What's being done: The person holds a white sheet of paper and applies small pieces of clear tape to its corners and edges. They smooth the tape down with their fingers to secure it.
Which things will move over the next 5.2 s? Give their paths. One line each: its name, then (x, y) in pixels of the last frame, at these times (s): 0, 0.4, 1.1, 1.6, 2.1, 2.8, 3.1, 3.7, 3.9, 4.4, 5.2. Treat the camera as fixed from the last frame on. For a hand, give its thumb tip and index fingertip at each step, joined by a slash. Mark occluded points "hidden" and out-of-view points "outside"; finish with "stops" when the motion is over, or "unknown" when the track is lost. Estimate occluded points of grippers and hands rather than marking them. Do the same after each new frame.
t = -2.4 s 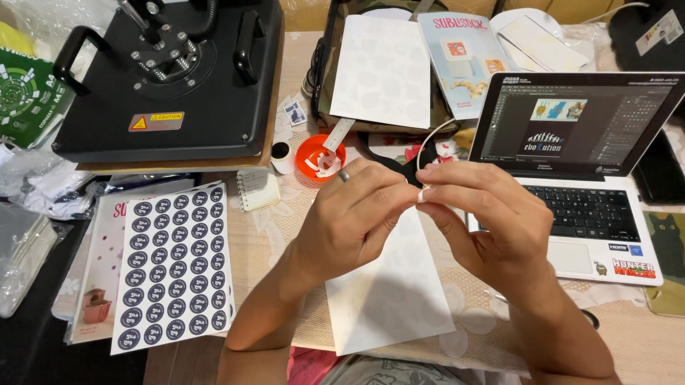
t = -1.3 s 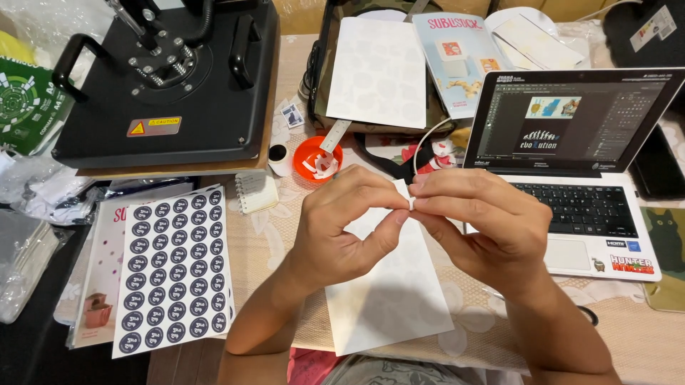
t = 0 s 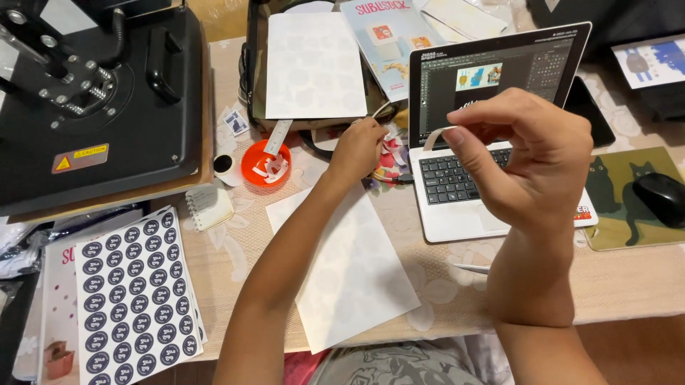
white paper sheet with faint printed shapes: (340, 259) (340, 259) (340, 259) (340, 259) (343, 254) (319, 248) (315, 254) (319, 245) (320, 246) (330, 239) (313, 199)
small strip of clear tape: (436, 136) (428, 138) (413, 151) (414, 151) (401, 153) (386, 219) (391, 244) (393, 247) (393, 249) (423, 228) (393, 215)
left hand: (375, 139)/(379, 147) (332, 183)/(313, 181) (341, 224)/(321, 188) (342, 223)/(323, 187) (331, 198)/(326, 179) (323, 195)/(325, 171) (316, 210)/(333, 192) (330, 218)/(357, 191) (336, 213)/(359, 189) (290, 234)/(249, 140) (276, 185)/(278, 181)
right hand: (450, 126)/(457, 117) (438, 128)/(444, 118) (423, 139)/(427, 133) (423, 139)/(428, 133) (410, 143)/(408, 134) (389, 213)/(365, 190) (397, 244)/(370, 204) (394, 250)/(369, 211) (393, 251)/(369, 209) (427, 229)/(400, 202) (402, 209)/(385, 190)

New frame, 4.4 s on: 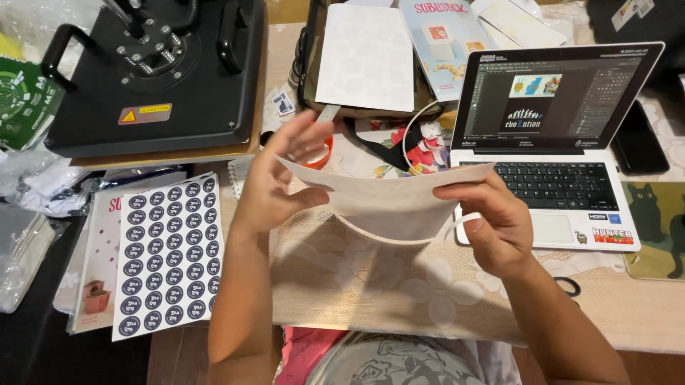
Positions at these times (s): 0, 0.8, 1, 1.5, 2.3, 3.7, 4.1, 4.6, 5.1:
white paper sheet with faint printed shapes: (391, 203) (384, 169) (378, 154) (395, 119) (405, 111) (410, 179) (419, 172) (424, 171) (437, 183)
small strip of clear tape: (462, 220) (430, 206) (424, 214) (450, 197) (468, 183) (512, 62) (498, 78) (504, 83) (505, 102)
left hand: (336, 204)/(310, 112) (330, 157)/(331, 154) (323, 145)/(323, 144) (356, 151)/(360, 162) (367, 156)/(363, 161) (363, 203)/(371, 184) (371, 201)/(379, 183) (376, 199)/(384, 183) (378, 206)/(385, 189)
right hand: (468, 220)/(442, 193) (440, 202)/(425, 182) (435, 210)/(423, 187) (458, 194)/(443, 171) (476, 175)/(454, 157) (528, 43)/(529, 57) (510, 66)/(503, 74) (510, 76)/(509, 70) (515, 113)/(501, 89)

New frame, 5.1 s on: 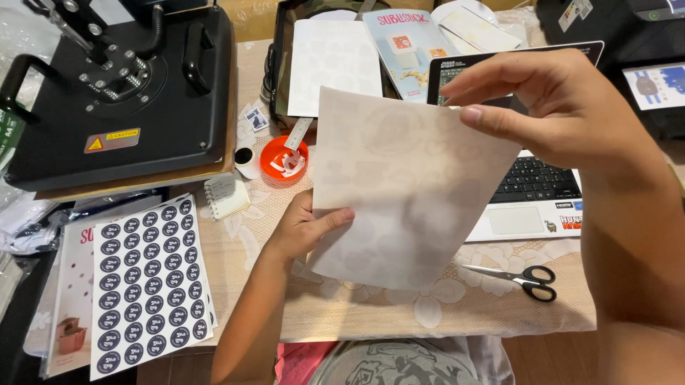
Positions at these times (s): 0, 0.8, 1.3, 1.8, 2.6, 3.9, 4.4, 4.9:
white paper sheet with faint printed shapes: (402, 187) (406, 194) (413, 204) (408, 200) (394, 205) (333, 249) stops
small strip of clear tape: (454, 107) (454, 104) (464, 125) (459, 125) hidden hidden hidden hidden
left hand: (351, 214)/(357, 197) (348, 212)/(360, 195) (351, 219)/(364, 203) (352, 221)/(353, 235) (343, 231)/(356, 219) (312, 254)/(301, 248) (311, 262)/(291, 262) (285, 214)/(279, 217)
right hand: (464, 117)/(449, 95) (456, 121)/(457, 104) (466, 108)/(466, 124) (460, 134)/(468, 109) (451, 140)/(426, 121) (389, 201)/(381, 186) (338, 219)/(340, 193) (346, 220)/(347, 198)

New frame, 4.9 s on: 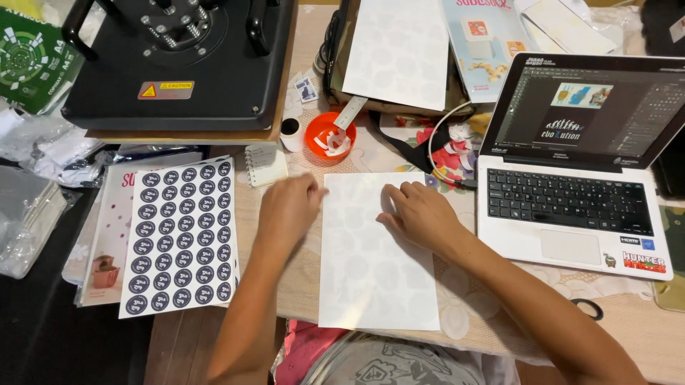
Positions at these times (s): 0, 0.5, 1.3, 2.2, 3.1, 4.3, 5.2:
small strip of clear tape: hidden hidden (396, 153) (446, 213) (439, 196) (449, 184) (438, 199)
left hand: (324, 198)/(316, 199) (333, 144)/(330, 146) (389, 150)/(392, 153) (430, 230)/(433, 218) (412, 191)/(410, 197) (420, 204)/(403, 217) (433, 201)/(438, 200)
right hand: (384, 214)/(388, 191) (394, 239)/(393, 219) (399, 156)/(403, 140) (460, 181)/(458, 199) (471, 219)/(465, 188) (464, 193)/(462, 200) (432, 212)/(444, 200)

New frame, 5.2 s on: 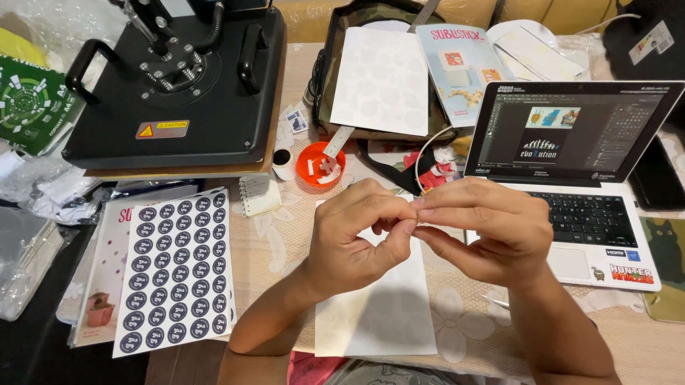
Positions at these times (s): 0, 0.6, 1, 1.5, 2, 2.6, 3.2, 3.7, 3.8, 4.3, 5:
white paper sheet with faint printed shapes: (374, 275) (374, 275) (374, 275) (374, 275) (374, 275) (380, 252) (367, 235) (378, 227) (381, 229) (382, 236) (387, 230)
small strip of clear tape: (415, 215) (534, 142) (510, 162) (474, 176) (473, 182) (475, 159) (427, 194) (428, 185) (427, 184) (418, 186) (435, 186)
left hand: (411, 217)/(415, 216) (417, 176)/(416, 183) (427, 157)/(433, 147) (370, 233)/(361, 208) (373, 234)/(370, 200) (368, 196)/(362, 196) (349, 183)/(343, 187) (353, 183)/(352, 177) (351, 183)/(355, 175) (343, 187)/(361, 188) (340, 188)/(355, 177)
right hand: (412, 228)/(421, 216) (565, 130)/(573, 124) (534, 150)/(548, 137) (491, 162)/(505, 149) (486, 172)/(497, 157) (490, 152)/(484, 141) (437, 190)/(424, 162) (440, 177)/(431, 151) (437, 177)/(430, 150) (433, 185)/(421, 152) (452, 184)/(447, 146)

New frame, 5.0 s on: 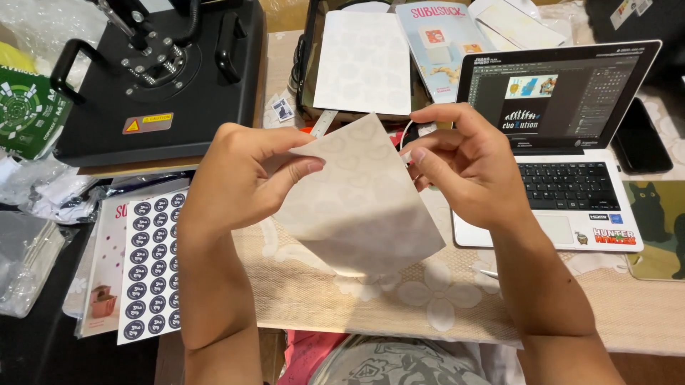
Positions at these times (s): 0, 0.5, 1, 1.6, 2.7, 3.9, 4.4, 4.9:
white paper sheet with faint printed shapes: (355, 198) (358, 188) (360, 187) (363, 195) (353, 215) (370, 236) stops
left hand: (313, 163)/(325, 151) (314, 154)/(308, 165) (314, 156)/(315, 166) (341, 171)/(341, 160) (332, 149)/(329, 139) (314, 151)/(319, 155) (312, 160)/(315, 156) (317, 157)/(321, 155)
right hand: (423, 153)/(416, 117) (424, 159)/(417, 126) (418, 168)/(415, 135) (404, 185)/(415, 140) (406, 236)/(412, 196) (416, 273)/(420, 238) stops

